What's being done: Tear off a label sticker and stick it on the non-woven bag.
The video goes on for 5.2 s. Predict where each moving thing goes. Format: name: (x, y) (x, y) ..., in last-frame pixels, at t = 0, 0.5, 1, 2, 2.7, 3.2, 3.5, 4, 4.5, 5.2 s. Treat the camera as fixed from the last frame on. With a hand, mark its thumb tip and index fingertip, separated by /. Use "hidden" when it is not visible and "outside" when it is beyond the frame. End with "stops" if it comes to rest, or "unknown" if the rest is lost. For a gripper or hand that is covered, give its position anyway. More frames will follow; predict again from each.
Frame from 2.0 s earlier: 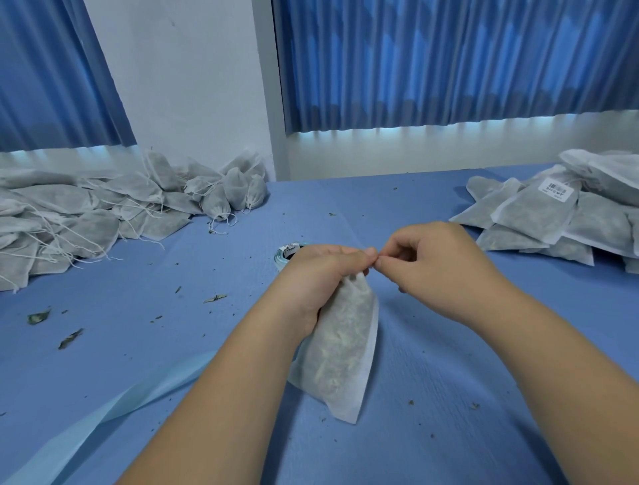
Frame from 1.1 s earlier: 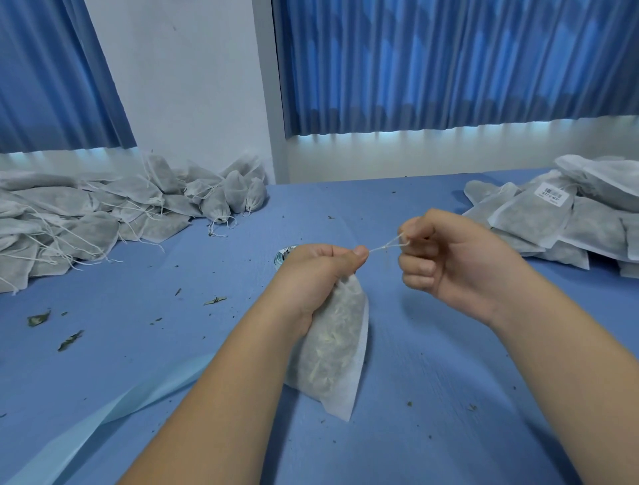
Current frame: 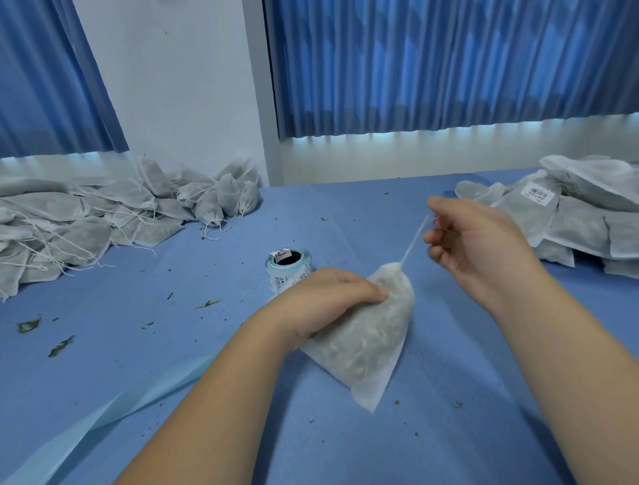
white non-woven drawstring bag: (367, 333) (348, 285) (302, 268) (232, 367) (234, 370) (232, 370) (232, 370) (235, 354) (330, 301) (344, 317)
white barcode label sticker: hidden hidden (283, 318) hidden hidden (296, 321) (304, 323) (294, 295) (333, 218) (334, 259)
left hand: (388, 292)/(381, 307) (352, 243)/(353, 268) (294, 247)/(290, 253) (211, 341)/(199, 363) (210, 343)/(203, 361) (210, 341)/(204, 359) (209, 342)/(204, 362) (223, 331)/(229, 335) (333, 270)/(338, 276) (345, 292)/(352, 293)
right hand: (427, 199)/(442, 209) (355, 268)/(356, 275) (362, 262)/(346, 252) (268, 327)/(260, 317) (288, 319)/(263, 320) (306, 317)/(294, 309) (312, 316)/(302, 303) (308, 299)/(287, 277) (351, 237)/(337, 222) (354, 258)/(336, 256)

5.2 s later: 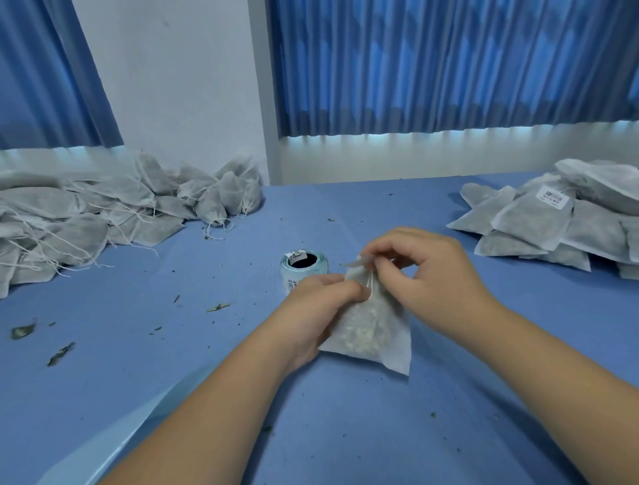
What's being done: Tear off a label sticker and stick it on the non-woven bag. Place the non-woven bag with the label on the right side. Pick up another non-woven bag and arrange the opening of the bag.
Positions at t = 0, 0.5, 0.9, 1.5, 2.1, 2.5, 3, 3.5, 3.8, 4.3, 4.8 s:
white non-woven drawstring bag: (369, 322) (374, 324) (366, 317) (382, 297) (399, 283) (491, 256) outside hidden hidden hidden hidden
white barcode label sticker: (359, 262) (368, 280) (364, 283) (385, 267) (393, 256) (489, 232) hidden hidden hidden hidden hidden
white barcode label sticker: hidden hidden hidden hidden hidden (338, 301) (338, 301) (306, 303) (288, 305) (258, 307) hidden
left hand: (370, 297)/(377, 297) (374, 299)/(381, 300) (362, 271)/(385, 280) (370, 267)/(387, 271) (389, 226)/(397, 248) (474, 220)/(481, 245) (554, 199)/(562, 205) (405, 251)/(418, 240) (313, 311)/(300, 286) (190, 312)/(201, 301) (170, 282)/(185, 286)
right hand: (380, 261)/(363, 259) (393, 278)/(372, 278) (391, 293)/(361, 291) (372, 271)/(363, 269) (402, 233)/(389, 260) (500, 259)/(491, 254) outside (475, 230)/(481, 231) (345, 254)/(322, 235) (313, 286)/(297, 266) (236, 273)/(237, 261)

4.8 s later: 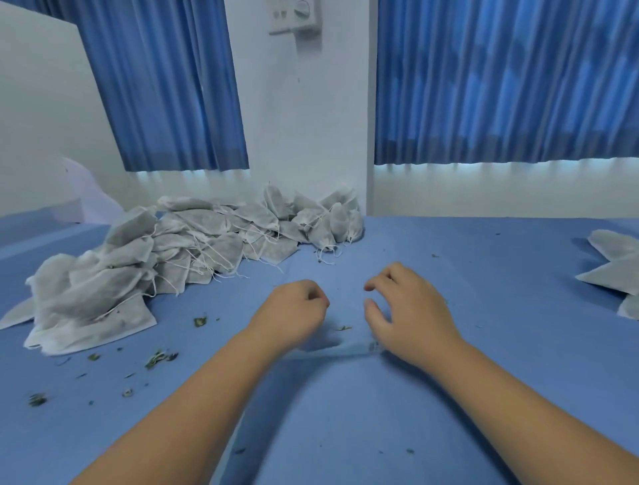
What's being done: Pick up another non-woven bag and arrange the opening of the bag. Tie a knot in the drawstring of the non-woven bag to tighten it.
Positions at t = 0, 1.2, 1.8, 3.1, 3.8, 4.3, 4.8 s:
white non-woven drawstring bag: (276, 249) (284, 253) (307, 284) (482, 312) (498, 318) (409, 354) (492, 373)
left hand: (313, 301)/(326, 307) (278, 267)/(273, 273) (306, 261)/(285, 281) (501, 284)/(515, 294) (556, 327)/(537, 319) (545, 341)/(538, 360) (567, 314)/(575, 330)
right hand: (369, 302)/(368, 292) (384, 282)/(385, 300) (387, 285)/(388, 301) (526, 273)/(526, 294) (550, 318)/(553, 328) (552, 322)/(562, 334) (550, 303)/(550, 315)

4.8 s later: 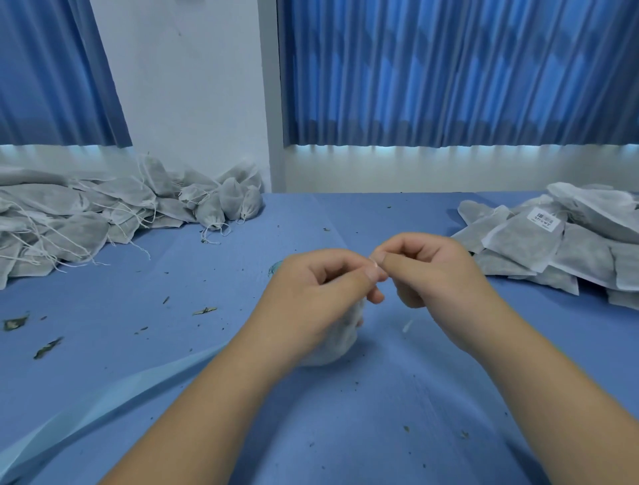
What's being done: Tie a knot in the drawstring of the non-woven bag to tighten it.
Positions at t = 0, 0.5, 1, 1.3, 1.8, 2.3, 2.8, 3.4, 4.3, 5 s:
white non-woven drawstring bag: (335, 338) (310, 354) (318, 372) (321, 374) (311, 379) (307, 378) (308, 373) (314, 365) (319, 367) (326, 385)
left hand: (379, 270)/(386, 285) (356, 273)/(369, 290) (344, 273)/(342, 288) (346, 276)/(347, 290) (353, 289)/(349, 304) (359, 296)/(357, 308) (356, 288)/(354, 296) (355, 270)/(348, 290) (353, 268)/(357, 281) (357, 281)/(348, 293)
right hand: (374, 261)/(374, 273) (369, 273)/(365, 289) (354, 273)/(351, 284) (357, 272)/(355, 282) (354, 292)/(355, 303) (367, 298)/(357, 305) (361, 287)/(370, 294) (351, 277)/(357, 271) (358, 279)/(358, 289) (360, 281)/(359, 292)

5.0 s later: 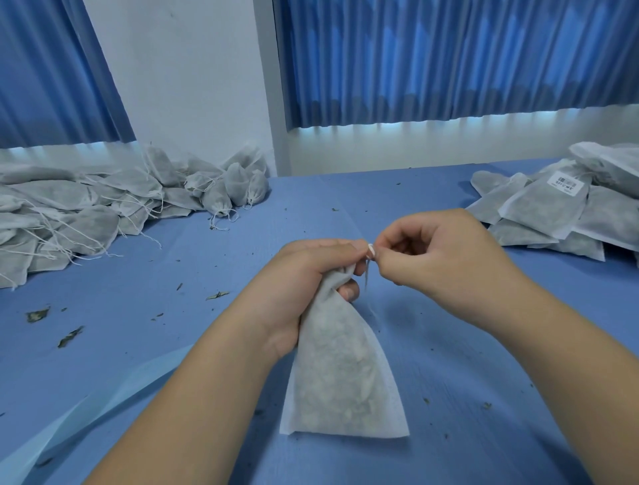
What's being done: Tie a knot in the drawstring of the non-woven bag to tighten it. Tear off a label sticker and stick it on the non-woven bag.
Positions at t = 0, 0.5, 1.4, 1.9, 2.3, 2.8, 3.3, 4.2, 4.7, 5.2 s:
white non-woven drawstring bag: (341, 360) (345, 351) (333, 342) (331, 339) (329, 339) (312, 328) (337, 310) (343, 279) (306, 263) (256, 318)
left hand: (368, 254)/(360, 268) (357, 244)/(356, 262) (351, 241)/(356, 256) (354, 236)/(356, 251) (353, 238)/(355, 256) (333, 229)/(335, 247) (383, 259)/(368, 253) (340, 234)/(332, 259) (303, 237)/(298, 243) (245, 290)/(244, 295)
right hand: (371, 255)/(372, 266) (371, 252)/(368, 259) (385, 240)/(390, 254) (393, 229)/(406, 236) (392, 226)/(402, 232) (386, 239)/(406, 256) (436, 193)/(460, 202) (357, 266)/(350, 267) (359, 262)/(343, 254) (328, 293)/(317, 267)

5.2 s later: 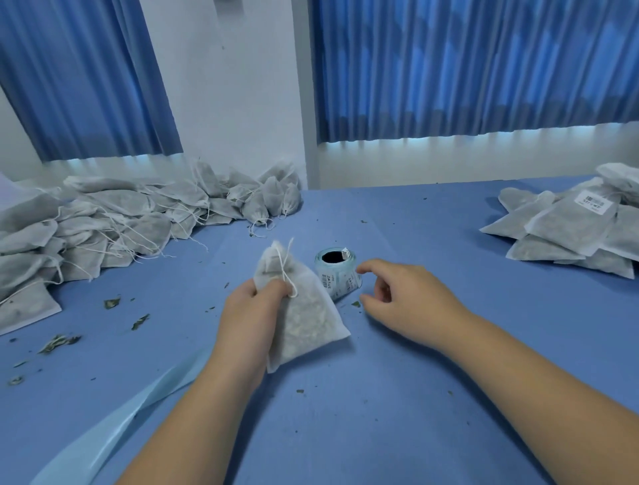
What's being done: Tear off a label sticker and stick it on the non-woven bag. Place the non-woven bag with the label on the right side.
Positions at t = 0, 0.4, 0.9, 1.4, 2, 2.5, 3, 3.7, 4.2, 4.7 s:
white non-woven drawstring bag: (300, 312) (314, 326) (318, 335) (309, 333) (307, 322) (330, 346) (332, 348) (330, 340) (404, 316) (553, 245)
white barcode label sticker: (352, 283) (352, 285) (352, 288) (352, 291) (353, 261) (326, 283) (332, 303) (331, 315) (402, 292) (555, 225)
left hand: (292, 287)/(289, 293) (308, 304)/(312, 301) (307, 307)/(304, 311) (300, 307)/(295, 314) (301, 297)/(304, 301) (335, 320)/(343, 320) (330, 326)/(348, 321) (335, 303)/(343, 309) (407, 282)/(408, 295) (529, 220)/(526, 224)
right hand: (361, 295)/(351, 272) (325, 299)/(338, 309) (342, 291)/(332, 296) (362, 293)/(353, 285) (371, 267)/(355, 259) (343, 283)/(328, 280) (353, 298)/(336, 300) (335, 321)/(333, 320) (402, 287)/(420, 292) (553, 265)/(544, 254)

